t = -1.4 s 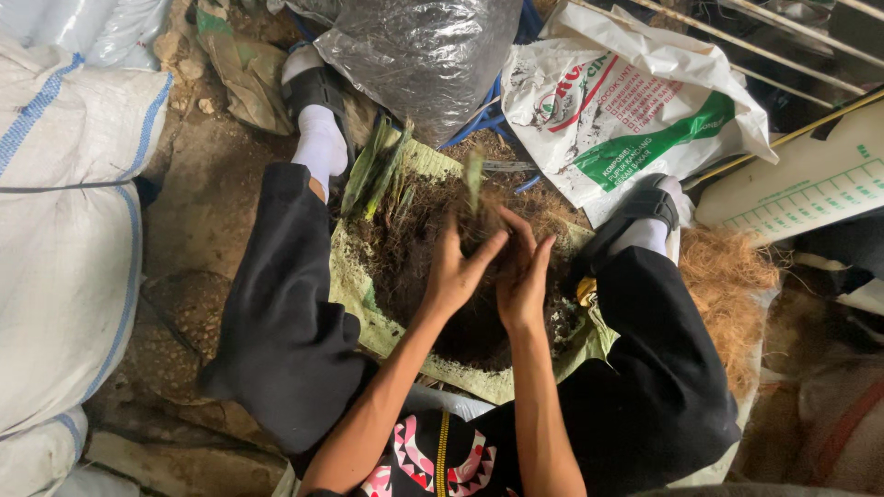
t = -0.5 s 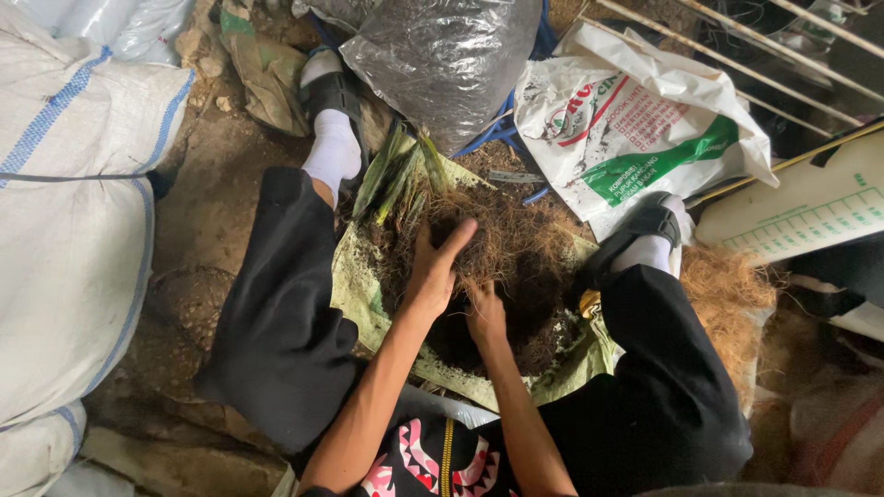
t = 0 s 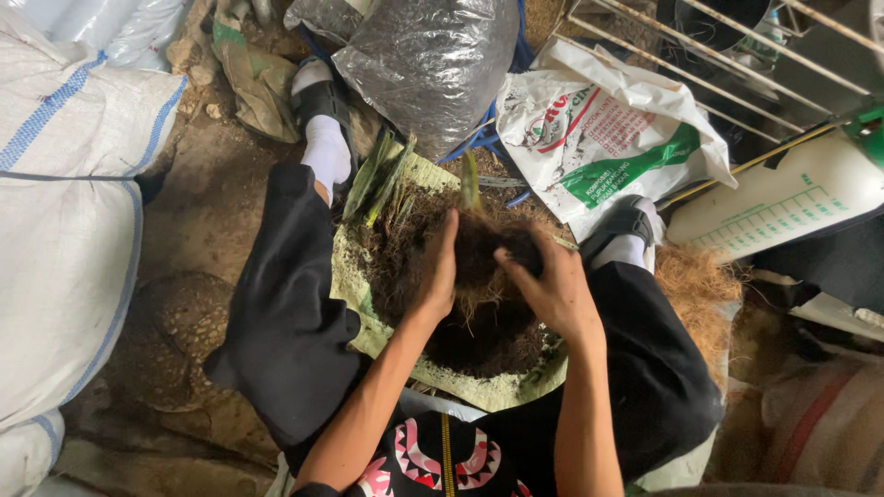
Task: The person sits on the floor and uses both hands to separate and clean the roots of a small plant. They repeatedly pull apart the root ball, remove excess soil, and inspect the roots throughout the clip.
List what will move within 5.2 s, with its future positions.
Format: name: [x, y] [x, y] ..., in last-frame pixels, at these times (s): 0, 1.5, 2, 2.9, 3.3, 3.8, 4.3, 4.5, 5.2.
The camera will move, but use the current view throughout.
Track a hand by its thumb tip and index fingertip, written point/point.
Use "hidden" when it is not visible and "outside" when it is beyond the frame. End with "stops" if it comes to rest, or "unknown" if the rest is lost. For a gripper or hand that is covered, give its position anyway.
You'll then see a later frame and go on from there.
small plant with soil and fiber root ball: [478, 253] [468, 251] [488, 263] [501, 268] [500, 260] [492, 249] [498, 259] [494, 263] [475, 250]
left hand: [448, 222]/[462, 220] [464, 231]/[461, 233] [489, 238]/[496, 233] [482, 230]/[501, 241] [487, 231]/[501, 233] [495, 238]/[481, 232] [475, 227]/[492, 226] [475, 226]/[493, 225] [443, 222]/[466, 221]
right hand: [503, 261]/[519, 229] [469, 332]/[460, 299] [515, 284]/[524, 244] [500, 276]/[496, 250] [496, 272]/[498, 248] [517, 267]/[516, 245] [517, 254]/[519, 222] [507, 260]/[503, 234] [487, 270]/[480, 247]

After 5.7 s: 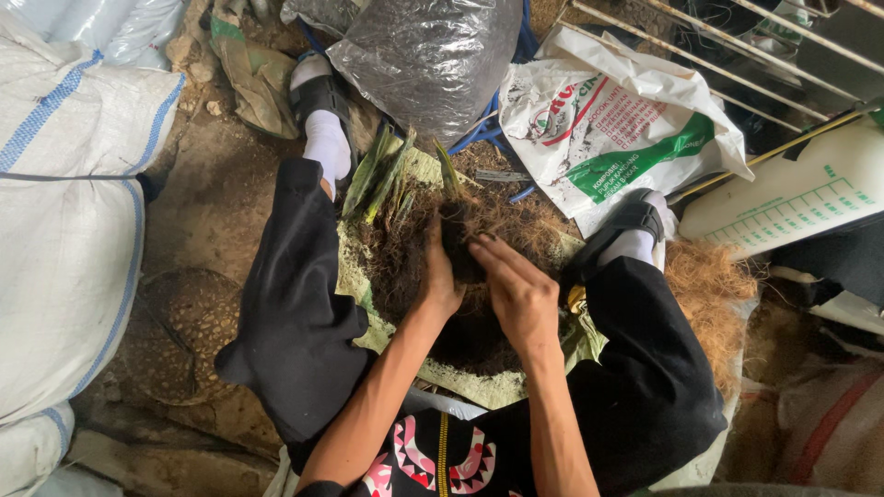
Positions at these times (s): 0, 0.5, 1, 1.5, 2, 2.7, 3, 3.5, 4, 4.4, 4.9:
small plant with soil and fiber root ball: [467, 243] [476, 244] [475, 242] [479, 247] [480, 249] [482, 257] [481, 256] [482, 263] [485, 266] [471, 256] [460, 255]
left hand: [438, 216]/[467, 213] [453, 222]/[464, 213] [477, 236]/[464, 227] [461, 232]/[481, 227] [452, 229]/[475, 218] [458, 235]/[468, 220] [455, 236]/[461, 220] [496, 248]/[497, 249] [500, 255]/[502, 247] [481, 244]/[479, 236] [466, 241]/[469, 229]
right hand: [491, 265]/[475, 244] [493, 252]/[506, 207] [480, 259]/[500, 217] [489, 271]/[504, 225] [485, 269]/[506, 229] [497, 271]/[500, 239] [494, 271]/[497, 240] [503, 246]/[504, 234] [523, 239]/[523, 241] [612, 230]/[604, 231] [501, 274]/[506, 244]

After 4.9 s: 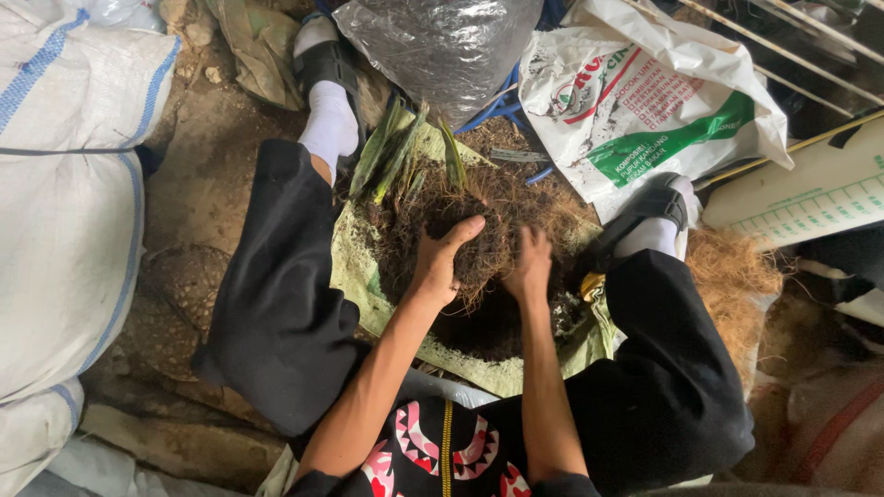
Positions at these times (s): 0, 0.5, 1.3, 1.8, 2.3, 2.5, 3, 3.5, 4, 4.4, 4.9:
small plant with soil and fiber root ball: [470, 239] [462, 236] [495, 253] [499, 253] [501, 250] [494, 251] [495, 238] [508, 273] [508, 274] [470, 221] [431, 247]
left hand: [476, 225]/[480, 211] [467, 220]/[473, 216] [488, 220]/[505, 217] [492, 224]/[496, 214] [477, 213]/[486, 210] [478, 221]/[492, 211] [511, 243]/[499, 214] [548, 272]/[529, 262] [544, 278]/[524, 263] [487, 227]/[458, 195] [413, 215]/[412, 212]
right hand: [512, 255]/[518, 224] [490, 280]/[491, 268] [515, 268]/[518, 225] [519, 252]/[522, 229] [537, 258]/[540, 233] [523, 270]/[521, 238] [527, 236]/[512, 212] [558, 253]/[514, 246] [534, 244]/[503, 256] [548, 240]/[524, 202] [457, 269]/[484, 225]

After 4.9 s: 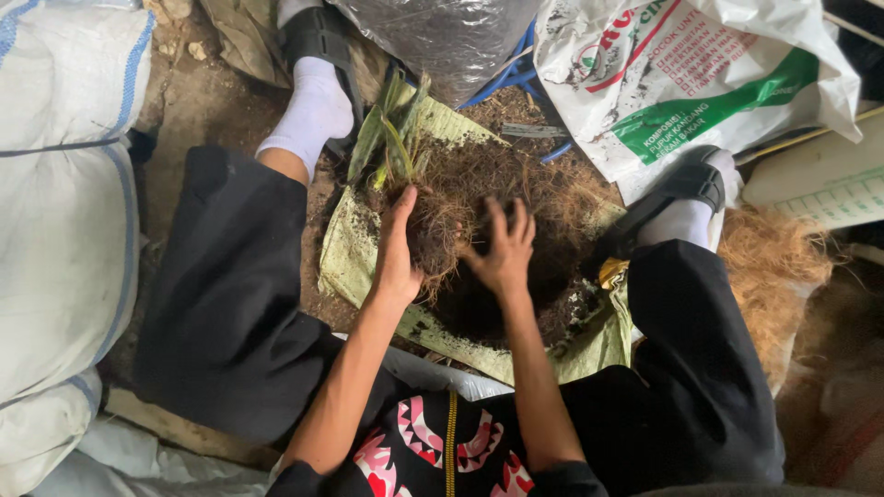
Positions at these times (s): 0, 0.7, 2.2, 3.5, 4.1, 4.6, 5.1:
small plant with soil and fiber root ball: [432, 231] [465, 236] [519, 246] [521, 246] [494, 218] [477, 214] [479, 241]
left hand: [410, 197]/[414, 191] [467, 214]/[467, 204] [506, 212]/[519, 207] [487, 202]/[518, 206] [501, 213]/[480, 189] [461, 197]/[460, 177] [473, 212]/[489, 202]
right hand: [465, 249]/[494, 202] [492, 248]/[507, 219] [549, 253]/[553, 214] [553, 252]/[566, 217] [570, 208]/[581, 187] [471, 294]/[473, 256] [502, 262]/[505, 251]

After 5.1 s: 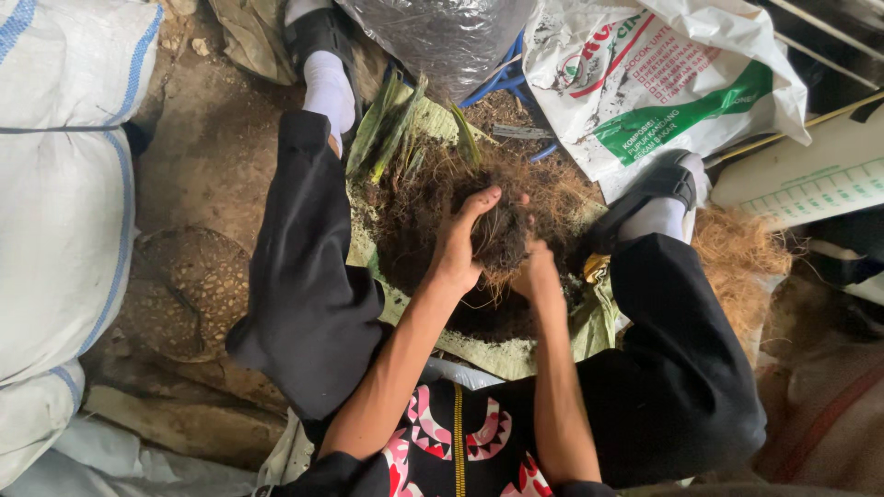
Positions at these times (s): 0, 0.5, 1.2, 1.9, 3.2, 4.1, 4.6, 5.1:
small plant with soil and fiber root ball: [495, 225] [516, 239] [502, 224] [531, 233] [544, 250] [474, 215] [493, 222] [523, 249]
left hand: [491, 197]/[503, 189] [503, 193]/[510, 190] [501, 197]/[484, 188] [561, 240]/[544, 210] [572, 265]/[550, 245] [442, 175]/[446, 165] [493, 209]/[477, 191] [502, 202]/[526, 199]
right hand: [503, 255]/[506, 245] [535, 254]/[539, 210] [536, 226]/[539, 198] [576, 226]/[531, 204] [604, 236]/[569, 188] [465, 325]/[461, 280] [532, 261]/[546, 237] [562, 221]/[570, 220]

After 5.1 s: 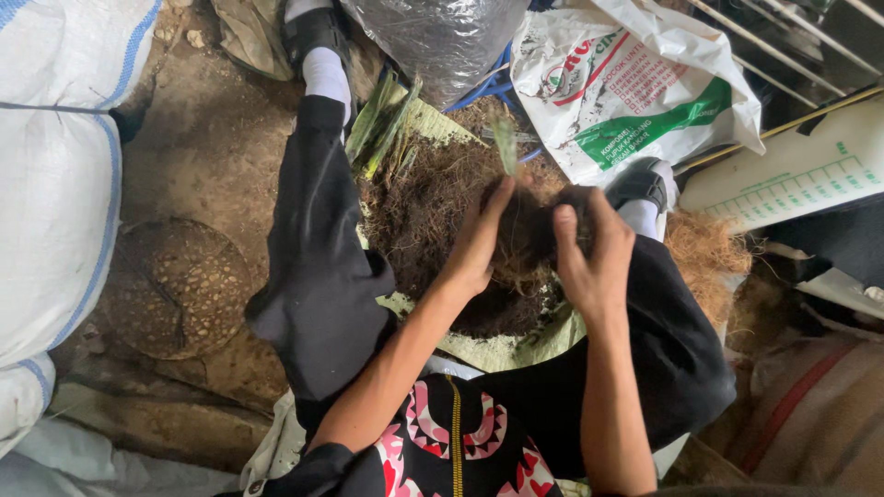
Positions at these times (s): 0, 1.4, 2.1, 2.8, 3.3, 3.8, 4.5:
small plant with soil and fiber root ball: [522, 232] [480, 197] [436, 178] [461, 193] [435, 182] [444, 181] [470, 189]
left hand: [503, 185]/[525, 185] [471, 172]/[465, 169] [420, 154]/[412, 151] [475, 178]/[445, 174] [438, 164]/[415, 160] [434, 157]/[417, 152] [466, 172]/[452, 166]
right hand: [562, 202]/[569, 202] [503, 254]/[514, 255] [549, 271]/[554, 270] [488, 241]/[502, 245] [522, 246]/[528, 256] [529, 253]/[541, 238] [471, 292]/[457, 265]

